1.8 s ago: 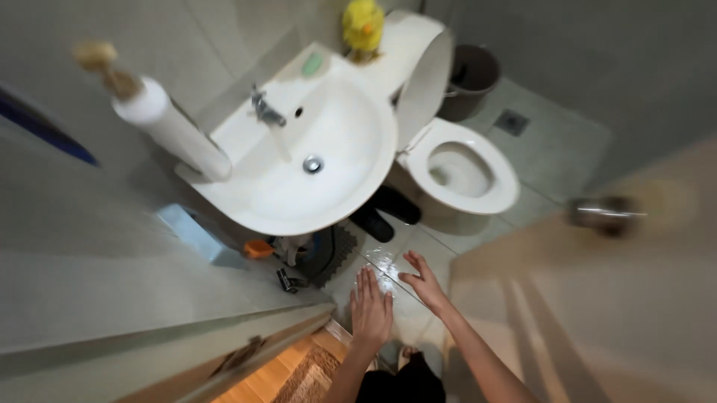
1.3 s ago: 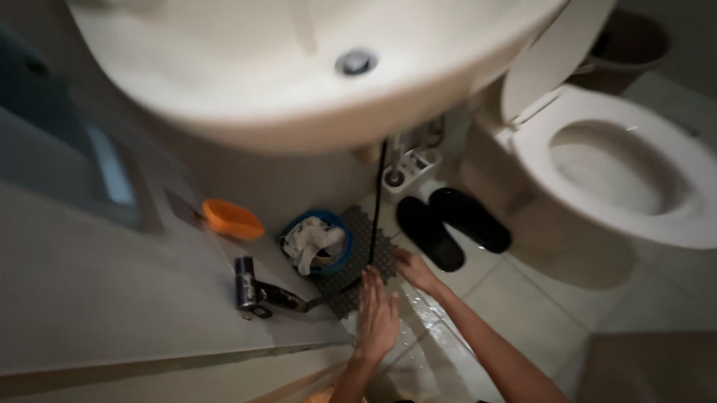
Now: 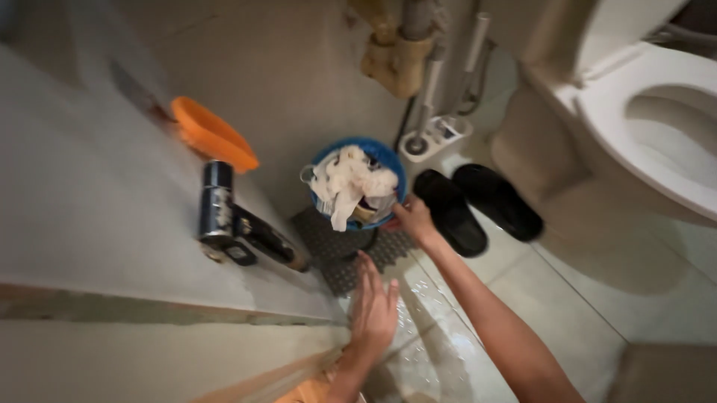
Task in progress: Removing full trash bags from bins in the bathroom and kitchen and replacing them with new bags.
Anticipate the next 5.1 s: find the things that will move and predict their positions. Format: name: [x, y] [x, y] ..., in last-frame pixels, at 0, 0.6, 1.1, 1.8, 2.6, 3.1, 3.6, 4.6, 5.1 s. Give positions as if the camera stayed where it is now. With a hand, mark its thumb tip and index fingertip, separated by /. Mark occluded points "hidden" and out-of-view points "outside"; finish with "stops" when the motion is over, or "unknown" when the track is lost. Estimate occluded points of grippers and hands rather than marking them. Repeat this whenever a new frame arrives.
green plastic bin: [358, 190] [510, 347] [514, 366] stops
full blue trash bag: [357, 185] [467, 307] [460, 333] [460, 332] [470, 324] [479, 318] [481, 323] [470, 340] [471, 337]
left hand: [394, 279]/[360, 253] [416, 297]/[409, 273] [400, 301]/[405, 294] [407, 305]/[410, 307] [434, 287]/[432, 288] [435, 307]/[429, 296] [445, 280]/[436, 280] [497, 294]/[505, 289] [477, 317]/[472, 305]
right hand: [393, 202]/[394, 203] [506, 341]/[508, 341] [516, 367]/[507, 367] [523, 335]/[520, 332] [527, 329]/[531, 326] [542, 332]/[554, 327] [538, 349]/[533, 331] [482, 336]/[486, 326] [492, 303]/[492, 298]

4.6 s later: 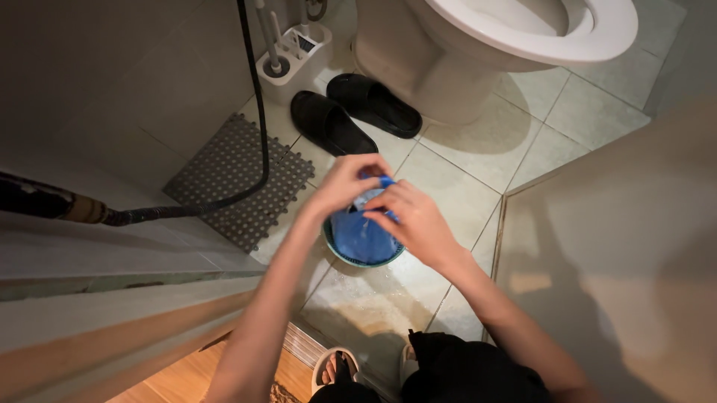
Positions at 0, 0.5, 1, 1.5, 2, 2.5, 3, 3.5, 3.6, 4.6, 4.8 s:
left hand: [381, 183]/[386, 175] [368, 210]/[361, 202] [372, 210]/[366, 204] [367, 206]/[356, 205] [327, 226]/[320, 227] [347, 208]/[350, 208] [330, 218]/[330, 218] [381, 212]/[379, 203] [378, 203]/[373, 197] [365, 210]/[363, 204] [366, 211]/[369, 208]
right hand: [369, 221]/[370, 211] [380, 194]/[379, 189] [379, 194]/[376, 179] [382, 207]/[384, 199] [420, 217]/[417, 212] [389, 205]/[388, 204] [400, 203]/[400, 204] [380, 203]/[380, 190] [379, 212]/[381, 196] [368, 229]/[373, 203] [373, 217]/[378, 208]

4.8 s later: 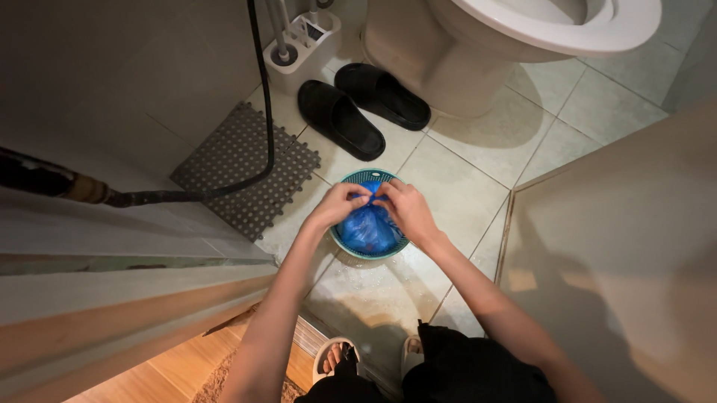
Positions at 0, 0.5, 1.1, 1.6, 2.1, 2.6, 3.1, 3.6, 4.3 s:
green plastic bin: [371, 217] [371, 217] [370, 215] [349, 211] [325, 201] [327, 176] [348, 149] [373, 173] [470, 154]
full blue trash bag: [370, 224] [369, 217] [366, 222] [385, 195] [417, 212] [383, 235] [308, 265] [322, 281] [322, 281]
left hand: [368, 198]/[371, 196] [338, 195]/[334, 191] [337, 234]/[333, 242] [318, 216]/[314, 218] [284, 214]/[279, 216] [301, 199]/[301, 197] [319, 168]/[320, 175] [343, 185]/[346, 195] [366, 186]/[365, 189]
right hand: [375, 204]/[380, 195] [400, 199]/[404, 194] [373, 210]/[368, 200] [413, 182]/[413, 169] [435, 191]/[436, 179] [399, 234]/[402, 223] [314, 253]/[314, 243] [386, 214]/[384, 206] [521, 156]/[519, 158]

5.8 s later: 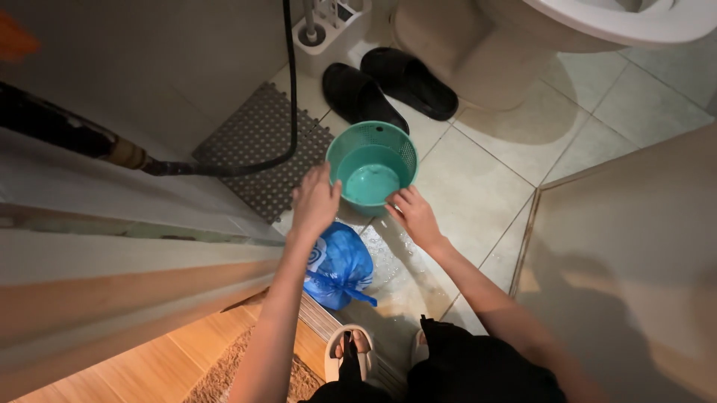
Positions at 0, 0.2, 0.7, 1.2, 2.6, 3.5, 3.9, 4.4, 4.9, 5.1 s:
full blue trash bag: [337, 266] [337, 266] [337, 266] [342, 258] [370, 251] [370, 251] hidden hidden hidden hidden
left hand: [338, 181]/[325, 162] [350, 209]/[342, 183] [348, 219]/[349, 191] [327, 224]/[326, 206] [370, 212]/[370, 164] unknown
right hand: [387, 207]/[390, 201] [392, 222]/[394, 215] [396, 237]/[399, 214] [342, 299]/[340, 277] [417, 237]/[411, 153] unknown

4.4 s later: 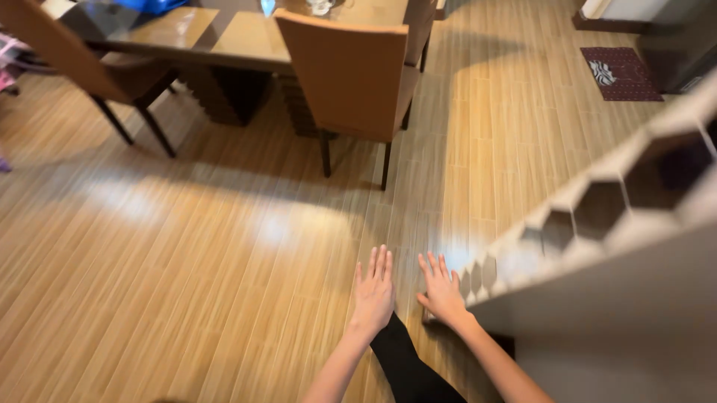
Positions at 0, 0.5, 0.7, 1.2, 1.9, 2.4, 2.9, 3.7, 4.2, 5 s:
left hand: [388, 286]/[386, 253] [428, 151]/[431, 128] [439, 106]/[443, 84] [486, 34]/[495, 17] outside outside outside outside outside outside
right hand: [419, 299]/[422, 257] [445, 179]/[466, 151] [458, 135]/[479, 109] [510, 52]/[527, 30] outside outside outside outside outside outside

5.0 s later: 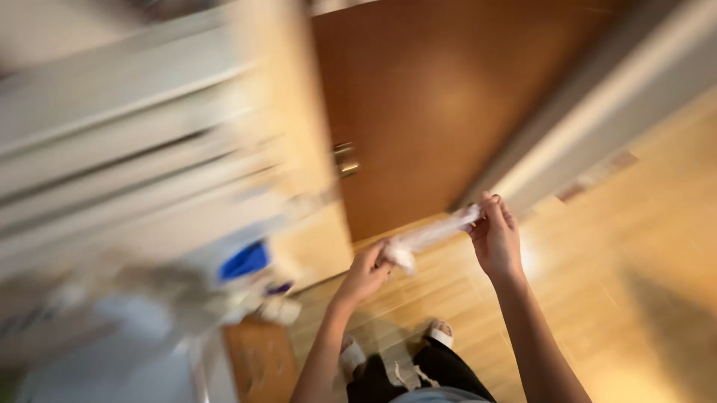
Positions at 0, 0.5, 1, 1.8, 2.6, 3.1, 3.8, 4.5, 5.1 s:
clear plastic bag: [426, 237] [684, 260] outside outside outside outside outside outside outside
left hand: [394, 259]/[398, 244] [608, 219]/[617, 221] outside outside outside outside outside outside outside
right hand: [489, 198]/[485, 211] outside outside outside outside outside outside outside outside

